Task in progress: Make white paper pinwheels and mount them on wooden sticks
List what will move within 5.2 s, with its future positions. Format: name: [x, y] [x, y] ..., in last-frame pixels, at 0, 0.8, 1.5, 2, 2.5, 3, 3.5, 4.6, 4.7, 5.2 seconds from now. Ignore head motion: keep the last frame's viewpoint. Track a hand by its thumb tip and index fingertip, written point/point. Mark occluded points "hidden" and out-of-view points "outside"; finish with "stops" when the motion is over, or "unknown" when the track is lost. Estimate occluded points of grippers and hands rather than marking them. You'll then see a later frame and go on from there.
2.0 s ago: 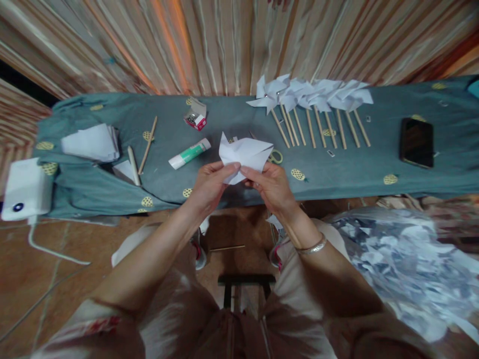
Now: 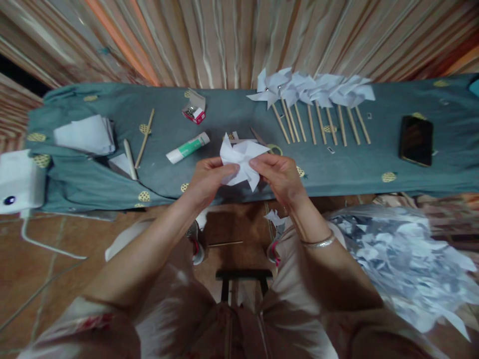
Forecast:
left hand: [243, 166]/[240, 164] [244, 167]/[240, 165] [243, 169]/[241, 168] [245, 174]/[242, 170] [245, 176]/[243, 172] [246, 175]/[243, 173] [237, 167]/[234, 172] [249, 172]/[244, 170] stops
right hand: [249, 162]/[250, 165] [245, 166]/[251, 170] [243, 169]/[250, 169] [242, 173]/[245, 172] [242, 174]/[242, 171] [241, 175]/[241, 171] [261, 150]/[262, 157] [243, 161]/[247, 167] stops

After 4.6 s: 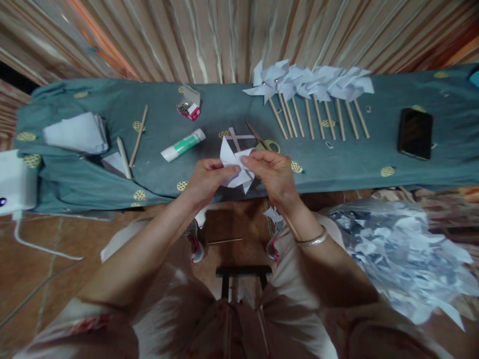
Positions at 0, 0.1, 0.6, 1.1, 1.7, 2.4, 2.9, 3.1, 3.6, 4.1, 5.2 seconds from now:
white paper pinwheel: [238, 166] [238, 166] [237, 165] [236, 166] [237, 166] [237, 167] [236, 165] [236, 164] [237, 164] [236, 165] [238, 146]
left hand: [245, 169]/[240, 167] [245, 169]/[241, 167] [245, 169]/[239, 170] [243, 169]/[233, 175] [242, 170]/[232, 176] [241, 169]/[237, 167] [239, 167]/[236, 163] [240, 169]/[238, 165] [241, 168]/[237, 165] [241, 168]/[237, 164] [243, 149]/[238, 150]
right hand: [239, 158]/[243, 164] [239, 158]/[243, 164] [238, 158]/[243, 164] [236, 161]/[242, 166] [237, 161]/[241, 167] [244, 156]/[247, 160] [242, 161]/[245, 152] [237, 167]/[242, 150] [236, 166]/[243, 152] [236, 164]/[241, 157] [240, 157]/[243, 150]

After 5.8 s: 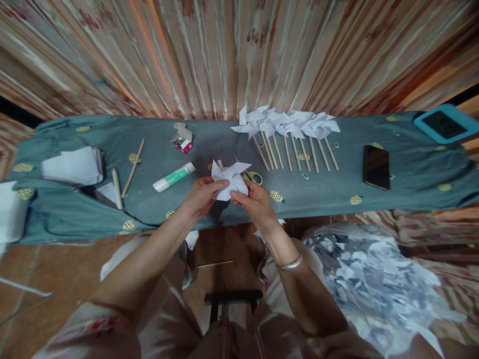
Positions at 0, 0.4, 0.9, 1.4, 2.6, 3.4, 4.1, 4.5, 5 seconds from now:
white paper pinwheel: [230, 179] [210, 162] [189, 159] [167, 160] [127, 157] [144, 161] [165, 163] stops
small red box of thumbtacks: [182, 142] [182, 142] [182, 142] [182, 142] [176, 140] [201, 154] [205, 157] [206, 158] hidden
left hand: [233, 183]/[230, 183] [213, 165]/[208, 163] [194, 161]/[186, 163] [172, 162]/[163, 167] [131, 158]/[127, 163] [147, 162]/[147, 164] [167, 166]/[167, 163] stops
right hand: [229, 192]/[234, 185] [245, 185]/[247, 184] [251, 194]/[249, 193] [246, 196]/[241, 196] [178, 151]/[174, 151] [206, 163]/[203, 165] [206, 161]/[209, 165] stops

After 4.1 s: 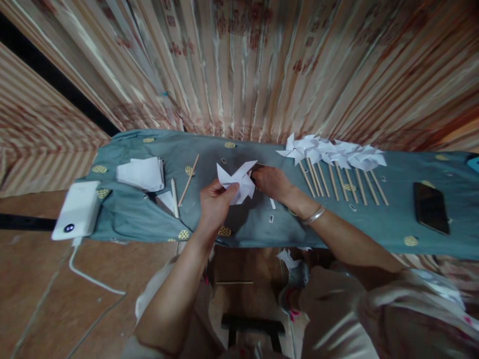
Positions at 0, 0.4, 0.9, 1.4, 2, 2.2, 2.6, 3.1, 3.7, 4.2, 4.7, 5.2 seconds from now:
white paper pinwheel: [238, 182] [239, 182] [239, 183] [237, 184] [231, 182] [237, 184] [255, 191] [264, 189] [263, 191] [271, 196] [283, 201] [283, 202]
left hand: [241, 185]/[238, 181] [242, 185]/[238, 182] [240, 186]/[238, 184] [238, 187]/[236, 185] [234, 184]/[231, 180] [240, 187]/[236, 183] [260, 193]/[254, 188] [269, 193]/[260, 191] [269, 195]/[261, 193] [276, 199]/[269, 195] [290, 204]/[283, 201] [292, 205]/[284, 201]
right hand: [256, 179]/[256, 182] [255, 176]/[255, 179] [254, 178]/[253, 179] [255, 180]/[253, 178] [263, 176]/[261, 178] [270, 194]/[266, 196] [272, 213]/[266, 212] [268, 211]/[264, 211] [272, 217]/[267, 216] [295, 206]/[293, 206] [289, 210]/[290, 208] [289, 208]/[290, 207]

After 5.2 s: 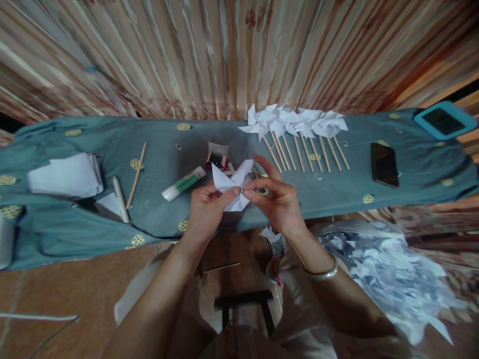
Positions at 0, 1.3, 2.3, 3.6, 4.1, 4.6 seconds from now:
right hand: [244, 192]/[244, 191] [242, 190]/[243, 191] [241, 190]/[244, 177] [240, 188]/[239, 187] stops

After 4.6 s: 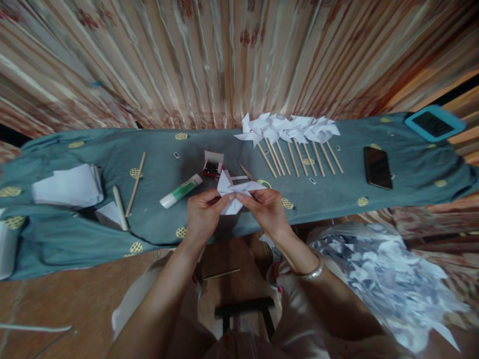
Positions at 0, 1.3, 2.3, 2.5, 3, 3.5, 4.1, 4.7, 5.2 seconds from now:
left hand: [238, 195]/[234, 190] [238, 194]/[235, 190] [239, 194]/[236, 189] [239, 195]/[236, 190] [235, 197]/[233, 194] [238, 200]/[234, 196] [227, 190]/[225, 191] [151, 162]/[135, 151] [154, 159]/[148, 156]

